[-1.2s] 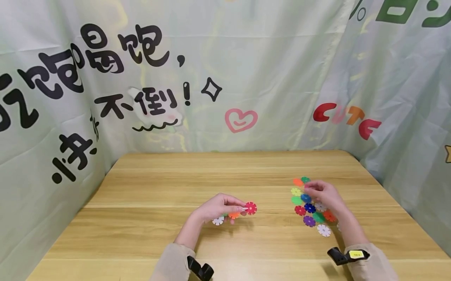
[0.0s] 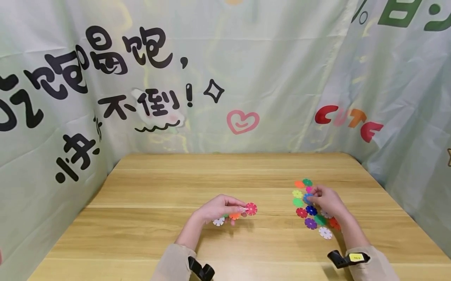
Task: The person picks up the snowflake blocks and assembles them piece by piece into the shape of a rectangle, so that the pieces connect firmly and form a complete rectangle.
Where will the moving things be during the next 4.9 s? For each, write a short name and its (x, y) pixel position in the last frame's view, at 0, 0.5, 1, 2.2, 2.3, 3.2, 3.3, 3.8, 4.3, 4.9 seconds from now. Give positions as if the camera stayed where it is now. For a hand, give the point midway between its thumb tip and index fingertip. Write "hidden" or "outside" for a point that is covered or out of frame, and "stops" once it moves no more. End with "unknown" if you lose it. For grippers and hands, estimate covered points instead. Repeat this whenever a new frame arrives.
light blue snowflake block: (308, 198) (295, 192) (272, 199) (262, 205) (262, 206) (260, 207) (260, 207) (260, 204) (258, 204) (255, 204)
left hand: (249, 210) (249, 211) (249, 210) (249, 209) (249, 209) (249, 211) (249, 212) (252, 210) (256, 208) (259, 207)
right hand: (313, 197) (298, 192) (276, 199) (266, 205) (265, 206) (264, 209) (264, 210) (264, 207) (263, 204) (260, 204)

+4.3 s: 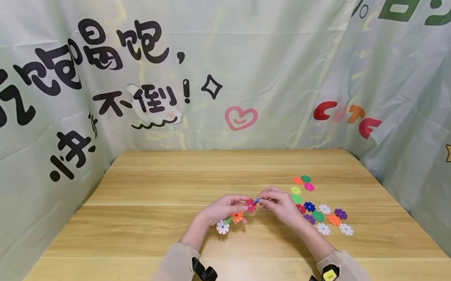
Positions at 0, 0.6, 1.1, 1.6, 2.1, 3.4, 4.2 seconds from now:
multicolored snowflake block chain: (237, 216) (236, 217) (234, 218) (228, 217) stops
light blue snowflake block: (256, 201) (253, 201) (252, 201) (247, 201) (248, 208) stops
yellow snowflake block: (296, 190) (296, 190) (296, 190) (296, 190) (296, 190) (288, 191) (263, 199)
right hand: (262, 201) (259, 201) (259, 200) (285, 187) (304, 186) (293, 190) (266, 200)

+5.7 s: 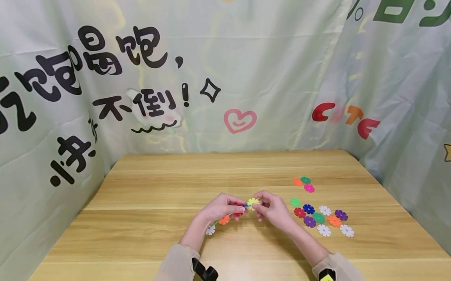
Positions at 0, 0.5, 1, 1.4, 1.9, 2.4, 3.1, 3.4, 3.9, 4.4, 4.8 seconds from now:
yellow snowflake block: (253, 204) (252, 199) (246, 194) (241, 192) (236, 190) (234, 188) stops
magenta snowflake block: (309, 188) (309, 188) (309, 188) (309, 188) (309, 188) (309, 188) (309, 188) (308, 187) (307, 190) (285, 187) (264, 186)
left hand: (251, 210) (253, 206) (249, 197) (246, 194) (240, 191) (238, 189) stops
right hand: (256, 205) (255, 198) (250, 192) (247, 192) (266, 185) (301, 181) (319, 185) (315, 190) (315, 189) (292, 185) (269, 184)

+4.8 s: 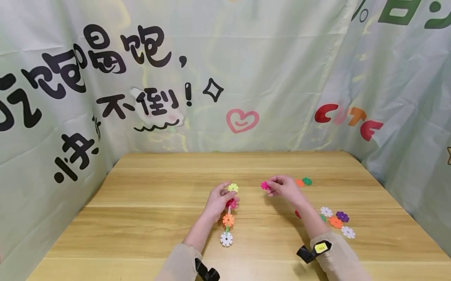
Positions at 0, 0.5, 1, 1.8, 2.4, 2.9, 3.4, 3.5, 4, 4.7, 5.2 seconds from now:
magenta snowflake block: (266, 186) (247, 184) (242, 188) (241, 188) (241, 189) (242, 189) (241, 191) (241, 191) (240, 192) stops
right hand: (271, 184) (252, 183) (248, 188) (247, 189) (246, 190) (247, 190) (246, 192) (246, 192) (244, 193) (260, 189) (300, 178)

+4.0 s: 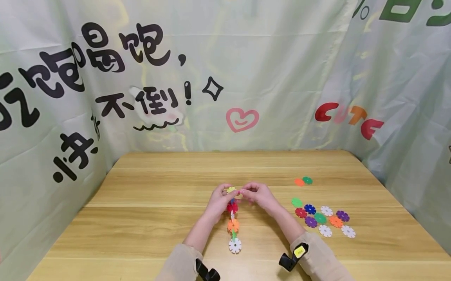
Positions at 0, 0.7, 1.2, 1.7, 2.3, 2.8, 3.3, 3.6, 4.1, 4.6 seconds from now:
orange snowflake block: (300, 182) (300, 182) (300, 182) (298, 181) (300, 185) (275, 183) (257, 190) (251, 190) (247, 191) (245, 191)
right hand: (244, 192) (260, 188) (300, 177) (303, 180) (304, 187) (280, 182) (260, 189) (253, 189) (251, 191) (250, 191)

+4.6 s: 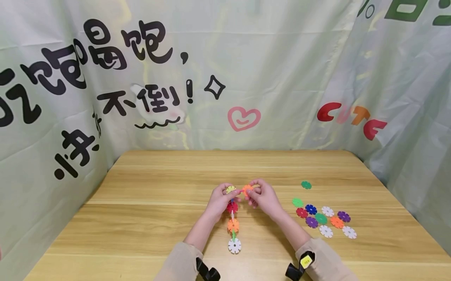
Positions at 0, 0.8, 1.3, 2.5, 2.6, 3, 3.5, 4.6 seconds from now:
dark green snowflake block: (307, 185) (307, 185) (307, 185) (307, 185) (307, 185) (306, 184) (306, 185) (281, 186)
right hand: (251, 190) (250, 191) (249, 192) (306, 176) (310, 177) (311, 184) (309, 186) (287, 184)

